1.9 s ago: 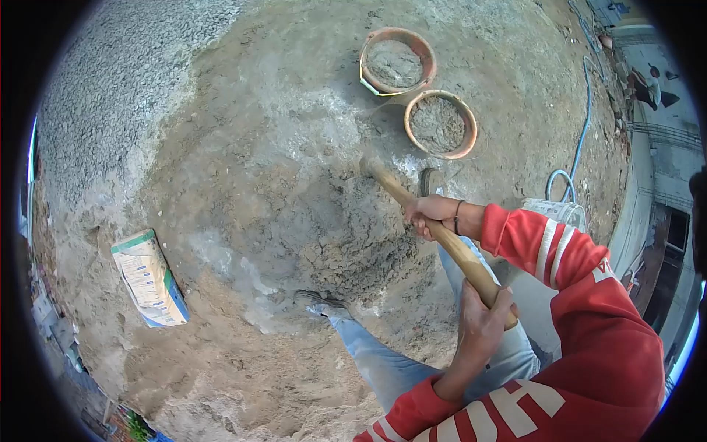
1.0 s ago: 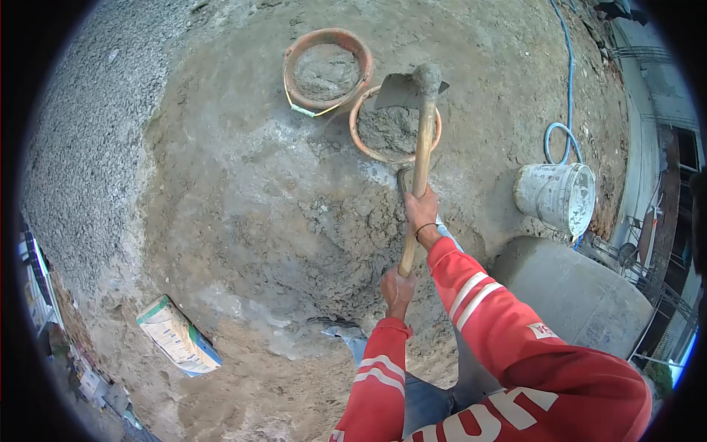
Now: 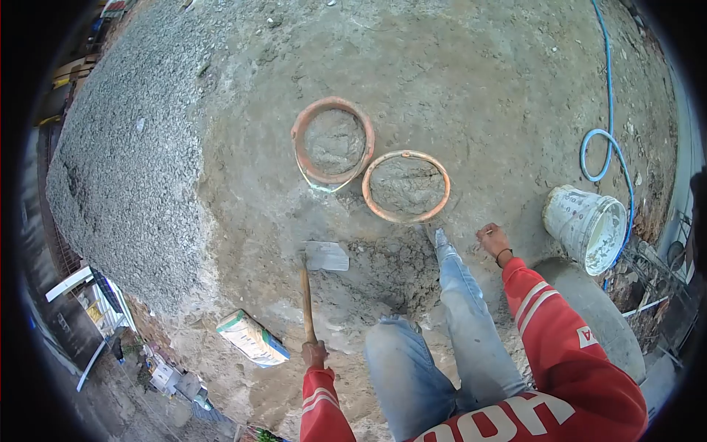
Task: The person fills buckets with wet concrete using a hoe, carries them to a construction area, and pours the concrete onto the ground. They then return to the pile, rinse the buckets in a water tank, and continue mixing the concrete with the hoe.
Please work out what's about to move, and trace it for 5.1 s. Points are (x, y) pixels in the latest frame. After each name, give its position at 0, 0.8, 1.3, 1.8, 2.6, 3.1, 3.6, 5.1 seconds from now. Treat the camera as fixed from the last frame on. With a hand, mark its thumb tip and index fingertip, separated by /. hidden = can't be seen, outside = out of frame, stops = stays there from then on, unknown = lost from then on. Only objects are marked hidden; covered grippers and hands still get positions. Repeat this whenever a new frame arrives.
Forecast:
hoe with wooden handle: (308, 290) (297, 235) hidden hidden hidden hidden hidden hidden
tan-orange bucket with wire handle: (407, 187) (395, 177) (445, 220) (503, 243) (610, 48) hidden hidden hidden
red bucket with yellow-green handle: (333, 140) (335, 141) (318, 146) (244, 182) outside hidden hidden hidden
left hand: (318, 338)/(317, 345) (310, 180)/(315, 183) (302, 147)/(302, 154) (235, 100)/(231, 110) outside unknown
right hand: (477, 231)/(483, 232) (407, 207)/(406, 224) (486, 249)/(495, 271) (551, 264)/(539, 273) (645, 67)/(646, 70) unknown

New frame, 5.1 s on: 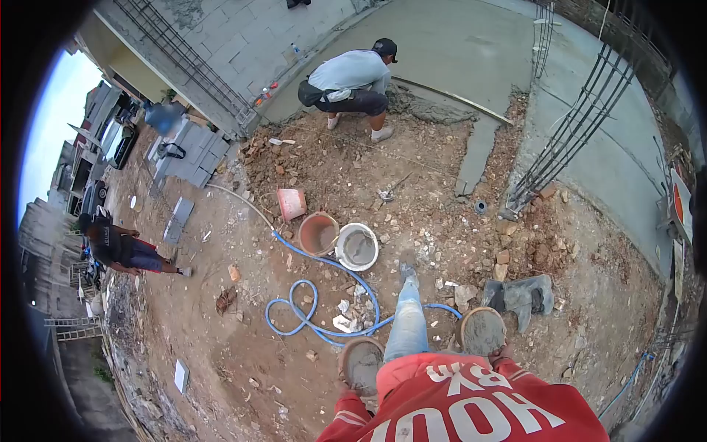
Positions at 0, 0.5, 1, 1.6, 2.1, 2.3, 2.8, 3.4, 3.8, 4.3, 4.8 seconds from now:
tan-orange bucket with wire handle: (483, 331) (481, 266) (470, 218) (438, 168) (436, 143) (427, 138) (431, 129) (442, 171) (436, 192) stops
red bucket with yellow-green handle: (362, 365) (351, 244) (360, 177) (367, 171) (367, 171) (367, 171) (367, 171) (367, 171) (367, 171) (367, 166) (406, 107)
left hand: (341, 369)/(346, 373) (329, 228)/(334, 230) (348, 150)/(345, 151) (377, 147)/(372, 150) (408, 109)/(418, 111) (409, 107)/(417, 110) (409, 92)/(411, 100) (403, 150)/(412, 154) (387, 186)/(385, 190) (372, 211)/(379, 212) (379, 87)/(388, 84)
right hand: (510, 331)/(506, 340) (505, 245)/(500, 247) (484, 177)/(483, 181) (431, 115)/(438, 112) (432, 60)/(436, 64) (430, 86)/(433, 88) (440, 89)/(443, 93) (424, 109)/(428, 110) (410, 163)/(412, 162) (359, 147)/(362, 147) (395, 65)/(401, 60)

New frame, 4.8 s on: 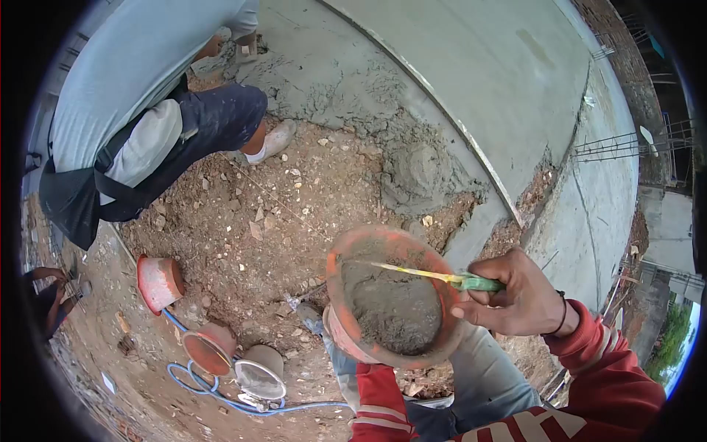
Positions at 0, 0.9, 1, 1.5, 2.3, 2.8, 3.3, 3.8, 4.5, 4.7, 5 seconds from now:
tan-orange bucket with wire handle: (371, 321) (371, 321) (371, 321) (371, 321) (371, 321) (371, 321) (352, 317) (294, 404) (300, 406) (345, 428) outside
red bucket with yellow-green handle: (392, 298) (418, 181) (415, 182) (401, 188) (385, 254) (392, 339) (416, 383) (452, 415) outside outside outside
left hand: (338, 263)/(376, 236) (403, 153)/(405, 158) (401, 150)/(405, 150) (410, 152)/(379, 148) (293, 274)/(298, 261) (310, 334)/(296, 314) (334, 333)/(328, 326) outside/(257, 430) (260, 415)/(253, 402) outside/(303, 430) outside
right hand: (459, 308)/(500, 303) (469, 167)/(474, 178) (467, 170)/(470, 181) (454, 179)/(456, 195) (463, 285)/(459, 302) (385, 396)/(394, 403) (453, 426)/(451, 429) outside outside outside outside

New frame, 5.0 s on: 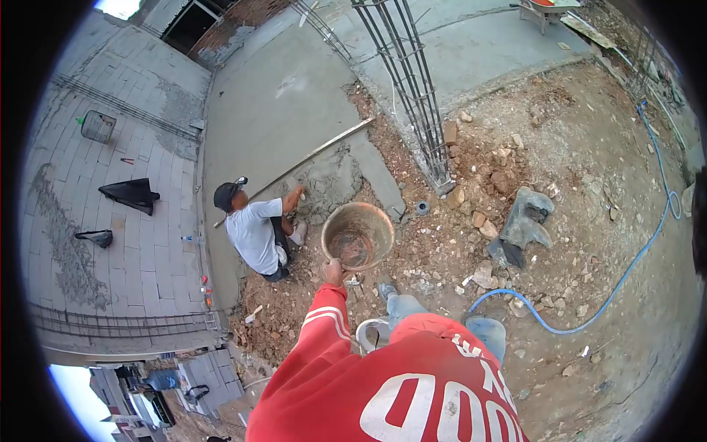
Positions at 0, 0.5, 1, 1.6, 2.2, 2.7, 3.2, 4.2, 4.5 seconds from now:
tan-orange bucket with wire handle: (358, 236) (468, 256) (590, 201) (681, 207) (682, 241) hidden hidden hidden hidden
red bucket with yellow-green handle: (508, 396) (592, 383) (599, 367) (663, 353) hidden hidden hidden hidden hidden
left hand: (336, 256)/(338, 254) (443, 262)/(438, 254) (596, 194)/(590, 194) (691, 201)/(686, 200) (688, 234)/(684, 233) unknown
right hand: (517, 393)/(510, 392) (582, 415)/(578, 416) (595, 389)/(594, 388) (640, 372)/(641, 371) unknown

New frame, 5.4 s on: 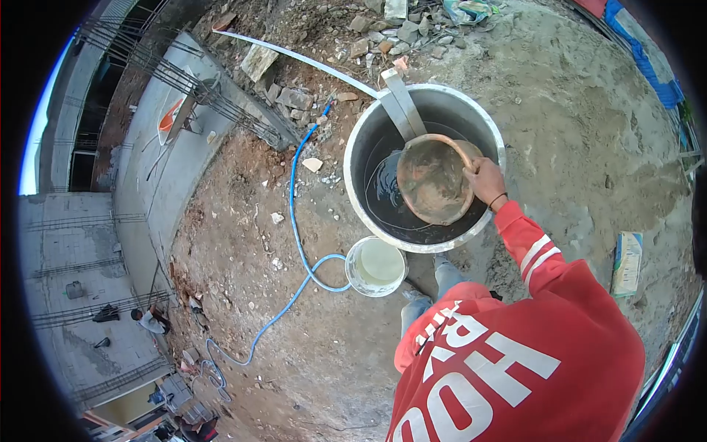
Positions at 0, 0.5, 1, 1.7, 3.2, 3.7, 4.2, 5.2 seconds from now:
hoe with wooden handle: (553, 322) (553, 322) (553, 322) (553, 322) (555, 315) (557, 294) (540, 288) (560, 284)
tan-orange bucket with wire handle: (439, 179) (503, 217) (525, 362) (550, 353) (479, 262) stops
red bucket with yellow-green handle: (473, 359) (473, 359) (473, 359) (473, 359) (432, 305) (449, 305) stops
left hand: (397, 377)/(395, 374) (339, 304)/(334, 297) (354, 353)/(351, 347) (407, 372)/(402, 367) (435, 322)/(437, 321) (540, 305)/(532, 301) (543, 288)/(541, 289) (566, 295)/(564, 294)
right hand: (466, 168)/(472, 166) (571, 283)/(560, 284) (540, 371)/(536, 375) (554, 372)/(548, 374) (567, 337)/(571, 334) (551, 334)/(556, 330) (542, 332)/(545, 328) (542, 334)/(544, 332)

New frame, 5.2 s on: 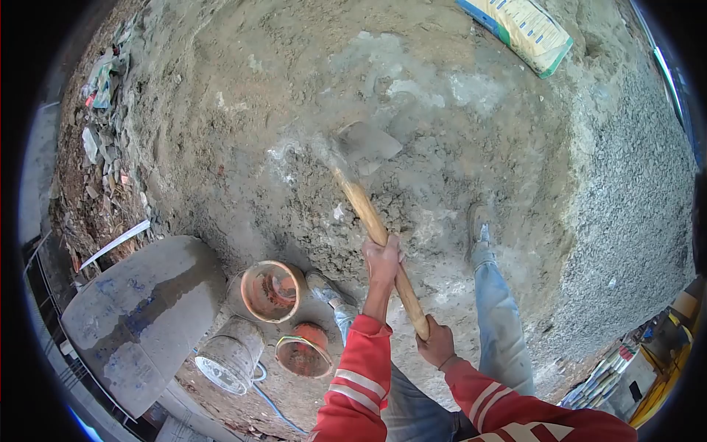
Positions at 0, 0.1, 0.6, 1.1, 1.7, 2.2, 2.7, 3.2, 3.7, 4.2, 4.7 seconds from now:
hoe with wooden handle: (370, 219) (373, 160) (391, 160) (414, 258) (467, 122) (417, 270) (281, 204) (377, 306) (260, 252) (365, 315) (273, 226)
left hand: (397, 231)/(391, 235) (394, 165)/(381, 164) (382, 161)/(382, 166) (427, 292)/(419, 296) (444, 131)/(438, 137) (428, 286)/(424, 289) (297, 184)/(297, 189) (407, 314)/(400, 316) (279, 232)/(280, 236) (397, 310)/(392, 313) (296, 205)/(295, 209)
right hand: (418, 331)/(422, 321) (424, 273)/(429, 256) (417, 231)/(420, 220) (430, 362)/(435, 356) (450, 203)/(448, 201) (433, 365)/(434, 356) (356, 268)/(353, 255) (436, 381)/(436, 374) (335, 294)/(335, 282) (441, 377)/(443, 368) (358, 259)/(354, 246)

